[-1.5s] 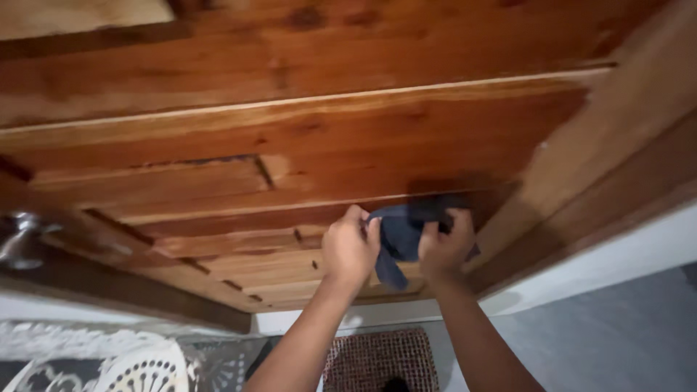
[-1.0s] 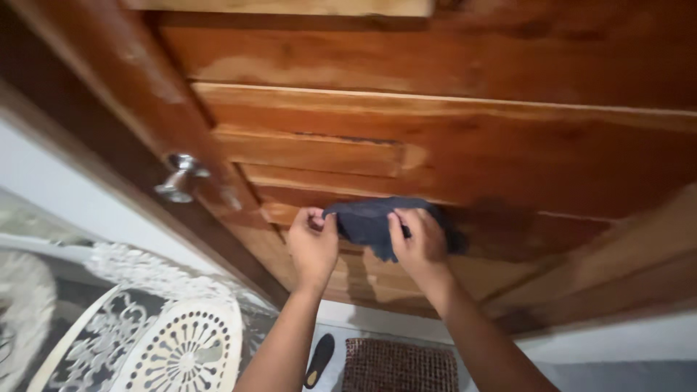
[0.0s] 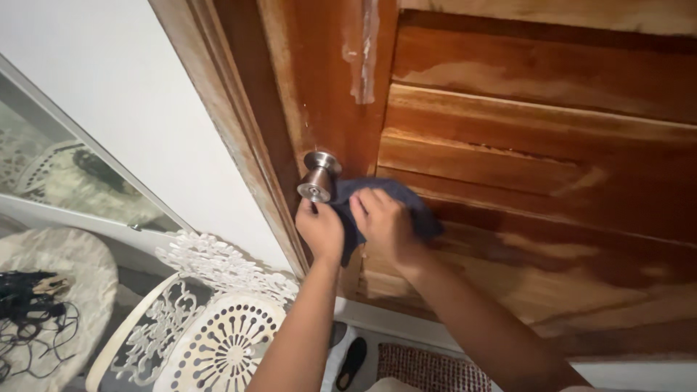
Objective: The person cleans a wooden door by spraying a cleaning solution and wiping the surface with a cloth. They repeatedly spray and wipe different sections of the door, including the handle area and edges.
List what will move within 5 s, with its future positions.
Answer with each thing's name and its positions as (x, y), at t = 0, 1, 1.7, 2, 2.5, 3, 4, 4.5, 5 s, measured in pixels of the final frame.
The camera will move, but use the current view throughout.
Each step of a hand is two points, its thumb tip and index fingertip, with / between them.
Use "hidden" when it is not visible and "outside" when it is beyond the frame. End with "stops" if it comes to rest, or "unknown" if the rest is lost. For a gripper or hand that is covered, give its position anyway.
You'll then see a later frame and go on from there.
dark blue cloth: (376, 207) (380, 237) (447, 245) (492, 263) (440, 258) (439, 243) (658, 274) (590, 288) (541, 265)
left hand: (317, 196)/(319, 187) (355, 225)/(355, 235) (430, 241)/(433, 256) (476, 253)/(476, 265) (397, 244)/(398, 234) (427, 237)/(430, 239) (632, 278)/(631, 280) (586, 301)/(567, 284) (507, 291)/(505, 267)
right hand: (351, 198)/(358, 199) (369, 233)/(374, 227) (456, 247)/(455, 235) (507, 256)/(505, 246) (465, 269)/(464, 253) (470, 280)/(464, 258) (641, 276)/(687, 272) (581, 296)/(612, 300) (513, 269)/(526, 276)

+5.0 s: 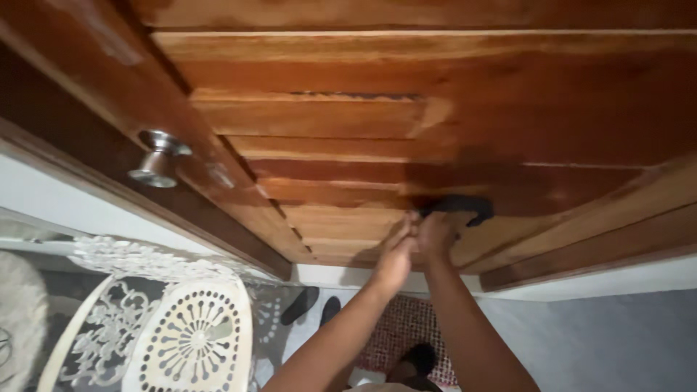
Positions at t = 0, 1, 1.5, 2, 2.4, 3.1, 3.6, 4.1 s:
dark blue cloth: (457, 208) (320, 218) (276, 227) (285, 208) (334, 214) (454, 227) (546, 222) (457, 221)
left hand: (411, 241)/(415, 217) (261, 246)/(270, 227) (270, 240)/(273, 226) (285, 208)/(279, 213) (336, 203)/(332, 201) (500, 221)/(491, 239) (567, 217)/(558, 222) (461, 216)/(461, 236)
right hand: (440, 215)/(456, 220) (295, 209)/(309, 206) (280, 237)/(286, 224) (340, 247)/(333, 229) (413, 233)/(407, 221) (486, 246)/(486, 236) (570, 236)/(578, 235) (483, 235)/(490, 239)

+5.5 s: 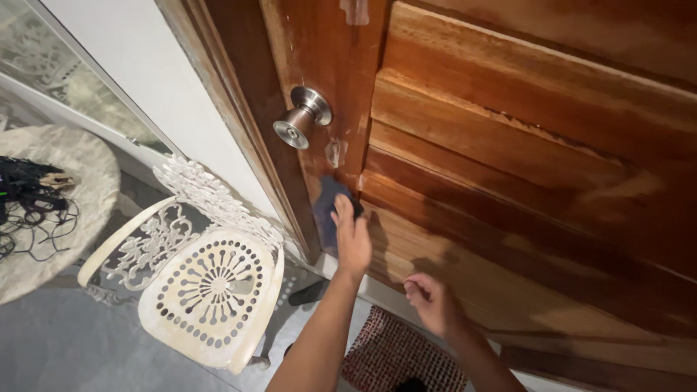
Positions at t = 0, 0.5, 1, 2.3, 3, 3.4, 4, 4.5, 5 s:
dark blue cloth: (332, 209) (317, 210) (351, 219) (322, 192) (190, 317) (182, 315) (189, 317) (231, 297) (305, 296)
small clear spray bottle with white nozzle: (241, 286) (241, 286) (241, 286) (241, 286) (241, 286) (241, 286) (229, 281) (191, 278) (269, 258)
left hand: (362, 216)/(344, 195) (339, 206)/(333, 194) (340, 209)/(347, 222) (339, 203)/(310, 181) (166, 289)/(182, 293) (169, 301)/(180, 304) (179, 302)/(190, 307) (200, 261)/(222, 264) (277, 242)/(297, 240)
right hand: (406, 285)/(403, 285) (417, 292)/(414, 292) (367, 259)/(384, 232) (348, 206)/(346, 217) (238, 284)/(243, 274) (228, 297)/(227, 277) (225, 286)/(230, 284) (192, 275)/(192, 269) (267, 223)/(253, 237)

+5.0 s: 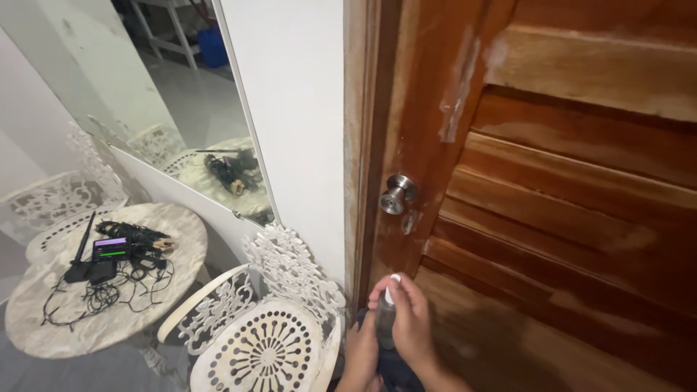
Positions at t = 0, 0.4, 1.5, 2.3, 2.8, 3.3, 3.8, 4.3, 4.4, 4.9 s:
dark blue cloth: (392, 365) (379, 326) (341, 291) (341, 294) (342, 295) (341, 303) (334, 193) (360, 213) (356, 226) (360, 240)
small clear spray bottle with white nozzle: (387, 313) (391, 263) (371, 235) (367, 273) (369, 280) (369, 292) (380, 296) (412, 299) (413, 300) (423, 301)
left hand: (370, 309)/(382, 311) (359, 281)/(370, 286) (325, 253)/(333, 257) (324, 259)/(333, 264) (329, 262)/(338, 267) (330, 267)/(337, 274) (367, 215)/(355, 190) (381, 218)/(383, 193) (376, 232)/(378, 205) (325, 208)/(336, 205)
right hand: (393, 280)/(377, 292) (404, 207)/(381, 239) (378, 204)/(365, 231) (376, 245)/(363, 268) (378, 254)/(366, 277) (377, 266)/(365, 289) (395, 262)/(379, 280) (431, 269)/(407, 283) (431, 268)/(407, 284) (434, 265)/(412, 283)

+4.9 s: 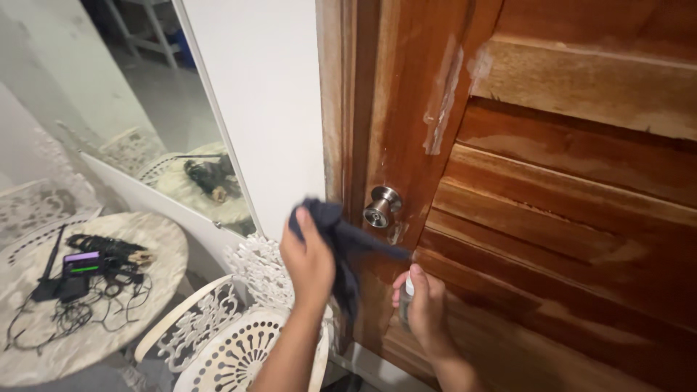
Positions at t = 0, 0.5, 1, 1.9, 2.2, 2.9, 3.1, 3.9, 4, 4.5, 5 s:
dark blue cloth: (340, 245) (324, 186) (328, 247) (337, 197) (337, 218) (337, 256) (332, 270) (386, 318) (400, 333) outside outside
small clear spray bottle with white nozzle: (407, 304) (416, 310) (417, 316) (417, 323) (422, 327) (415, 334) (421, 338) outside outside outside outside
left hand: (302, 213)/(314, 208) (342, 199)/(332, 177) (348, 261)/(338, 241) (347, 213)/(357, 185) (341, 239)/(349, 215) (347, 277)/(352, 254) (344, 289)/(345, 270) (388, 317)/(386, 299) (400, 320)/(406, 311) (503, 368)/(514, 366) outside
right hand: (418, 266)/(397, 285) (427, 273)/(406, 291) (428, 281)/(409, 300) (427, 286)/(408, 306) (432, 293)/(414, 313) (424, 297)/(408, 317) (430, 306)/(415, 326) (508, 373)/(488, 389) (528, 384)/outside outside outside

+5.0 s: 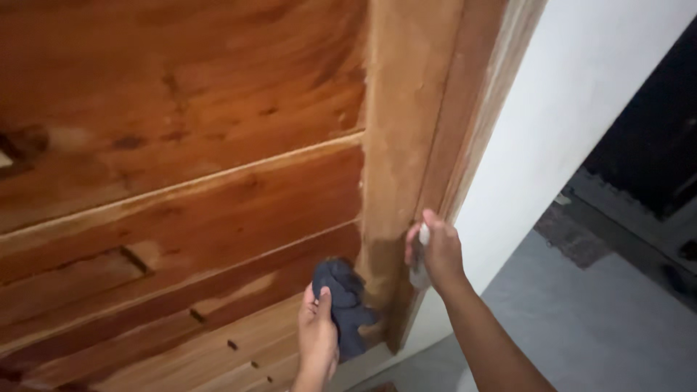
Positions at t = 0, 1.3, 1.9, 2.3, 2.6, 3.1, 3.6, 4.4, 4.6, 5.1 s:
dark blue cloth: (344, 305) (331, 247) (364, 153) (358, 152) (355, 152) (358, 183) (364, 244) (359, 269) (355, 270) (355, 286)
small clear spray bottle with white nozzle: (420, 259) (412, 184) (439, 137) (437, 132) (451, 129) (442, 172) (432, 236) (408, 256) (416, 259) (393, 272)
left hand: (324, 288)/(329, 273) (322, 234)/(324, 208) (352, 128)/(337, 83) (346, 122)/(334, 78) (343, 121)/(331, 80) (350, 160)/(343, 125) (361, 235)/(353, 209) (353, 256)/(349, 232) (350, 258)/(346, 235) (348, 273)/(344, 251)
right hand: (430, 211)/(413, 238) (443, 125)/(408, 155) (481, 56)/(434, 99) (475, 46)/(429, 93) (505, 46)/(448, 93) (477, 107)/(440, 141) (455, 186)/(429, 211) (422, 212)/(402, 233) (436, 214)/(412, 236) (401, 236)/(386, 258)

